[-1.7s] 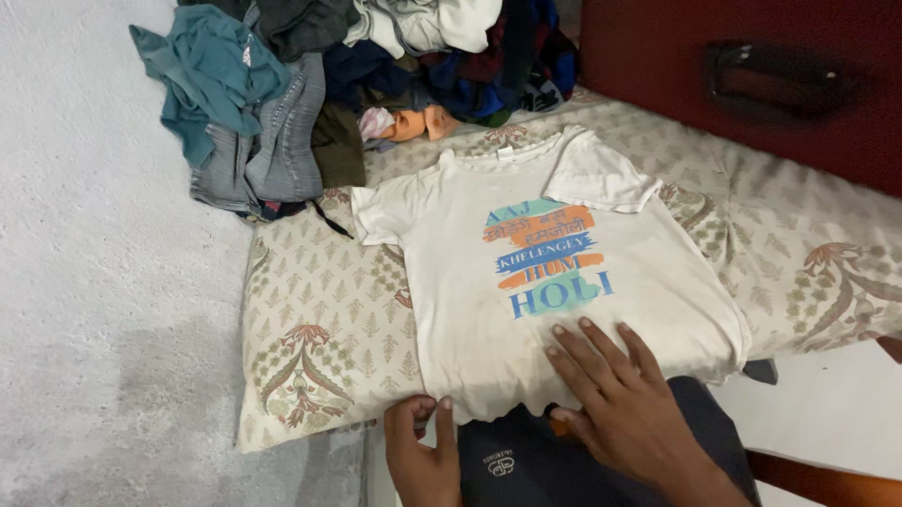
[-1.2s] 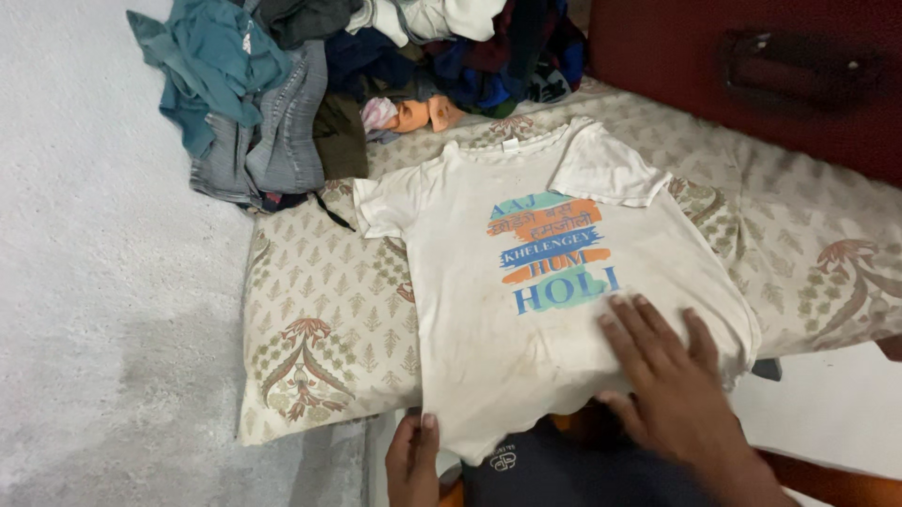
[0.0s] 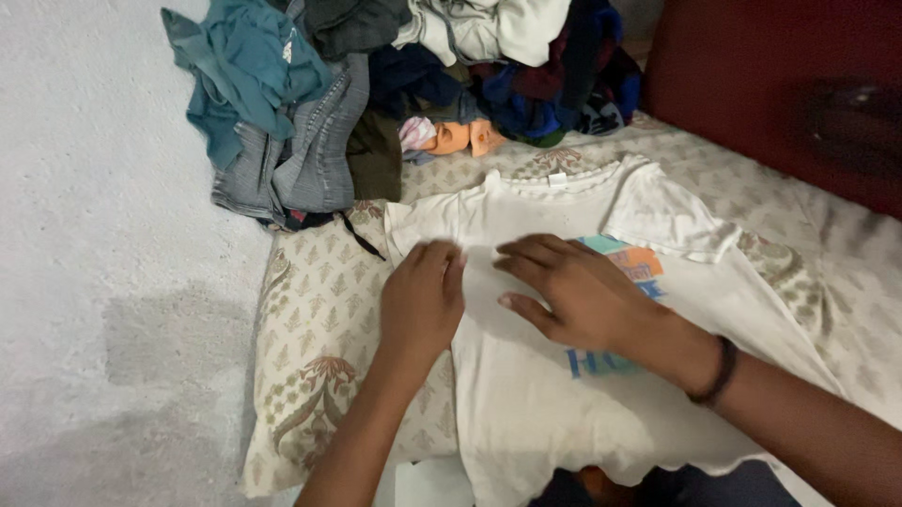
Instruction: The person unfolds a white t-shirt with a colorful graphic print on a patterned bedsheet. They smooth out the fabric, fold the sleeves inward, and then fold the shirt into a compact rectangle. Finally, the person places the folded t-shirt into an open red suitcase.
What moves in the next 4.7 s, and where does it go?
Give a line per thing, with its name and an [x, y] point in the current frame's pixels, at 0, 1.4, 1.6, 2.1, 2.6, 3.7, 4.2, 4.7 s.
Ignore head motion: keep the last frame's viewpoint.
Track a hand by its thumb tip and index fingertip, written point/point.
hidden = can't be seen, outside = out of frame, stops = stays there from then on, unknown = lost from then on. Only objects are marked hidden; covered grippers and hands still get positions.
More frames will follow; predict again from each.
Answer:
left hand: [458, 261]/[455, 256] [417, 207]/[401, 214] [398, 203]/[390, 212] [415, 232]/[385, 261] [417, 251]/[397, 261] [391, 243]/[378, 257] [390, 215]/[381, 222] [390, 214]/[374, 225]
right hand: [509, 304]/[504, 267] [488, 199]/[479, 182] [472, 226]/[460, 207] stops

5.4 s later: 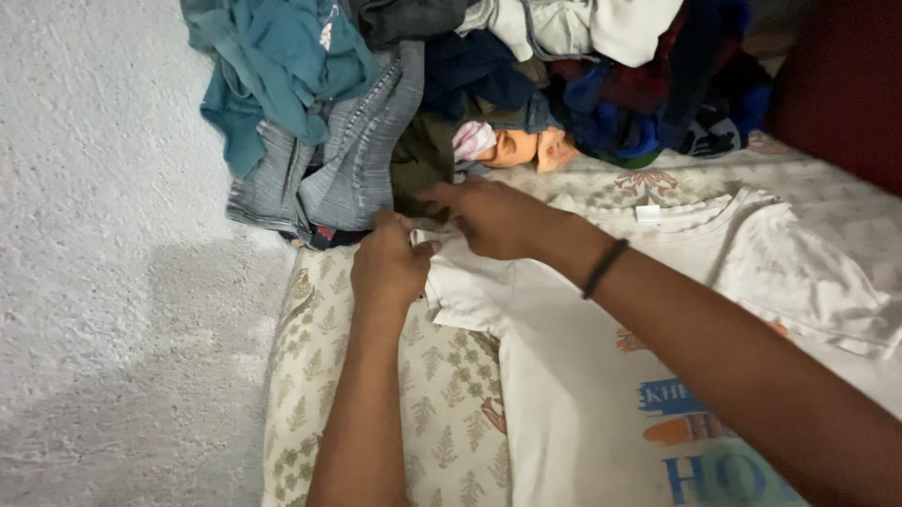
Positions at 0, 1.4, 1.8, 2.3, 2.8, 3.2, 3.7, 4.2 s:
white printed t-shirt: [691, 406] [711, 427] [723, 439] [717, 434] [709, 429] [715, 432] [714, 429] [698, 425]
left hand: [436, 245]/[400, 230] [459, 315]/[439, 305] [542, 369]/[539, 357] [563, 376]/[543, 369] [580, 338]/[546, 279] [583, 335]/[554, 277] [635, 320]/[621, 261] [806, 217]/[772, 218]
right hand: [465, 227]/[425, 199] [499, 235]/[491, 220] [608, 280]/[595, 271] [628, 319]/[608, 305] [547, 277]/[535, 240] [590, 297]/[577, 232] [735, 342]/[709, 280] [854, 389]/[849, 359]

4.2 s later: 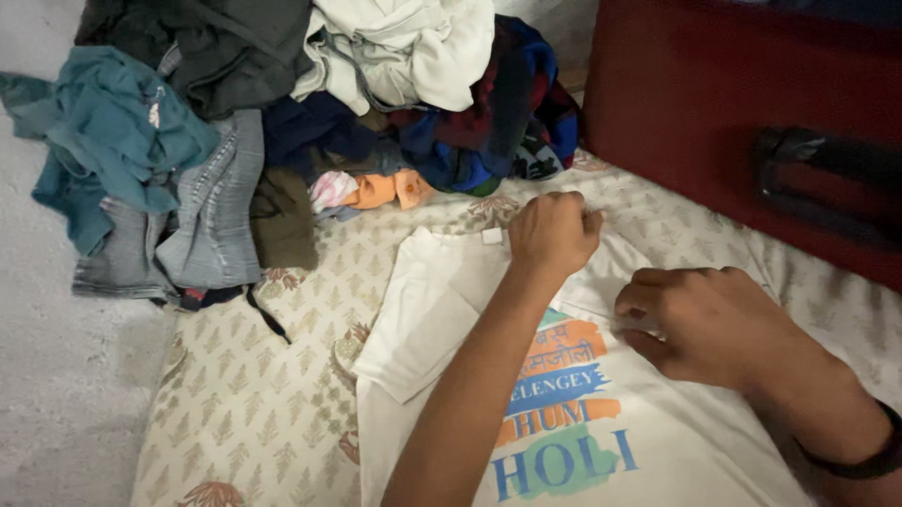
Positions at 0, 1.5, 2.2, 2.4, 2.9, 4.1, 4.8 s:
white printed t-shirt: [547, 399] [545, 386] [542, 386] [544, 385] [544, 384] [546, 408] [526, 438]
left hand: [596, 214]/[578, 217] [600, 300]/[557, 237] [603, 351]/[538, 271] [603, 353]/[533, 277] [598, 347]/[530, 283] [518, 411]/[443, 346] outside/[354, 452]
right hand: [634, 341]/[631, 318] [647, 320]/[628, 287] [588, 314]/[570, 260] [583, 314]/[564, 263] [579, 317]/[557, 262] [577, 417]/[553, 350] [443, 480]/[419, 423]

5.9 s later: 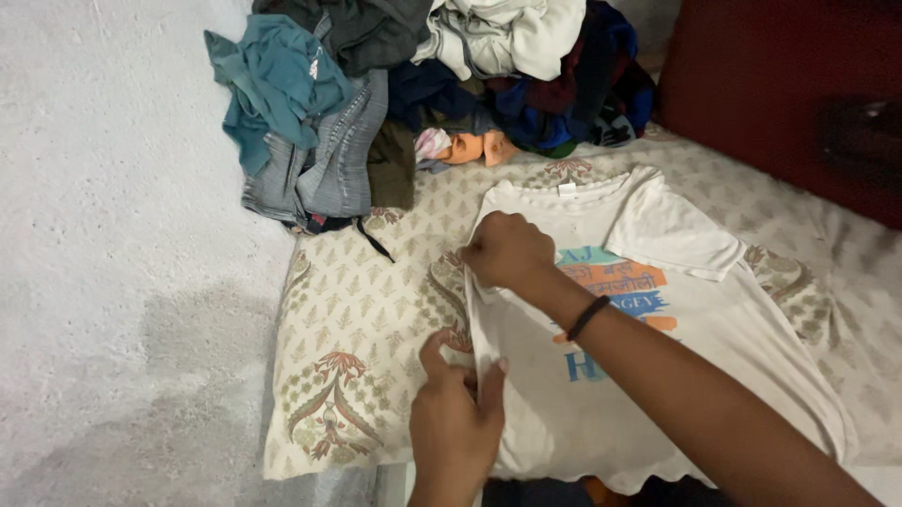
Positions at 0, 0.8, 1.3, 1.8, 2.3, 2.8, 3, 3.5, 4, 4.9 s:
white printed t-shirt: [613, 317] [633, 315] [627, 319] [629, 320] [629, 325] [631, 327] [633, 326] [625, 324] [633, 316] [631, 321]
left hand: [496, 366]/[448, 334] [615, 472]/[607, 451] [642, 492]/[635, 480] [566, 279]/[539, 236] [574, 259]/[513, 221] [525, 235]/[509, 207] [528, 224]/[506, 191] [538, 244]/[529, 211] [556, 256]/[542, 222] [550, 259]/[538, 227]
right hand: [465, 256]/[482, 256] [563, 244]/[578, 251] [561, 248]/[570, 249] [574, 248]/[580, 229] [600, 232]/[597, 230] [572, 281]/[556, 266] [571, 283]/[554, 269] [567, 285]/[554, 276] [509, 483]/[523, 392] outside/[536, 450]

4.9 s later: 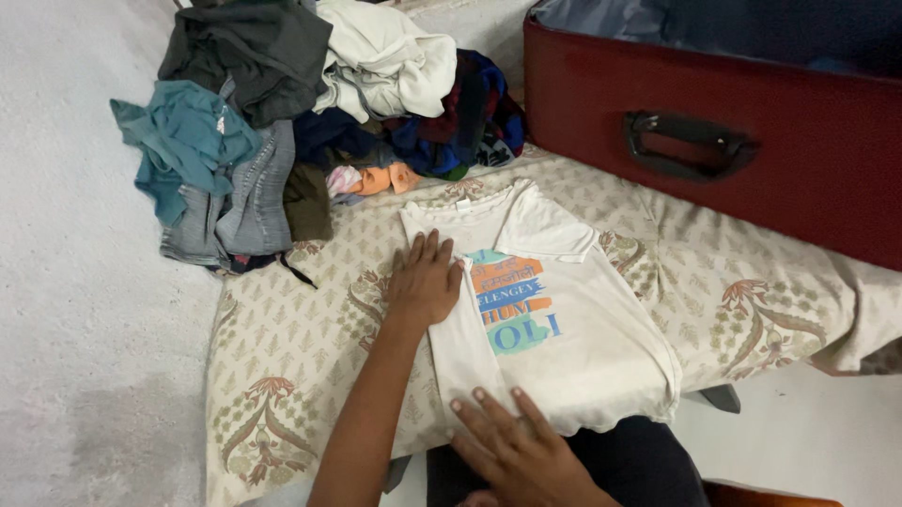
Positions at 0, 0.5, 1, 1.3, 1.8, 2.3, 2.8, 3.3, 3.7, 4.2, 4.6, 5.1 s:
left hand: [458, 265]/[446, 239] [540, 277]/[525, 240] [661, 315]/[662, 309] [665, 317]/[661, 312] [673, 305]/[666, 299] [612, 212]/[592, 213] [601, 220]/[591, 221] [518, 211]/[529, 215] [521, 241]/[509, 238] [511, 233]/[508, 234] [578, 268]/[566, 243] [550, 258]/[561, 229]
right hand: [463, 505]/[454, 425] [559, 411]/[561, 342] [677, 395]/[698, 389] [677, 391]/[704, 383] [715, 409]/[727, 391] [670, 388]/[707, 373] [684, 402]/[694, 399] [621, 419]/[635, 410] [570, 446]/[573, 417] [586, 473]/[574, 437] [622, 407]/[641, 398] [616, 434]/[635, 420]

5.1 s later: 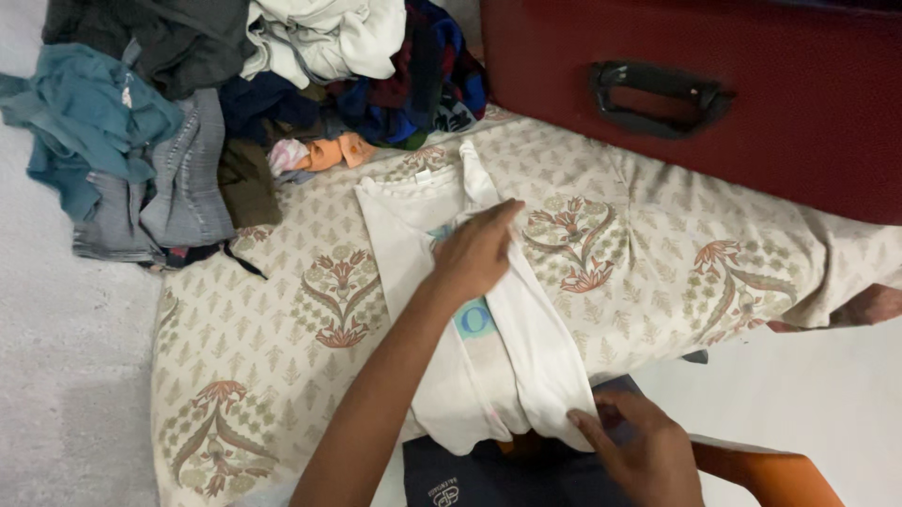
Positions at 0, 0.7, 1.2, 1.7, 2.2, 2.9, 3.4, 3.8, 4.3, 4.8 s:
white printed t-shirt: [469, 290] [458, 294] [454, 298] [453, 294] [461, 297] [460, 300] [458, 302] [457, 297] [446, 300] [448, 301]
left hand: [504, 236]/[515, 203] [502, 212]/[494, 210] [481, 210]/[457, 177] [411, 182]/[424, 161] [427, 196]/[426, 194] [431, 198]/[430, 184] [437, 204]/[408, 175] [434, 203]/[417, 174] [462, 352]/[430, 310] [440, 428]/[430, 405]
right hand: [578, 415]/[597, 399] [516, 421]/[514, 383] [474, 303]/[478, 260] [474, 241]/[468, 218] [466, 190]/[436, 169] [448, 199]/[433, 176] [447, 207]/[440, 178] [454, 225]/[445, 187] [474, 367]/[463, 315] [503, 426]/[491, 387]

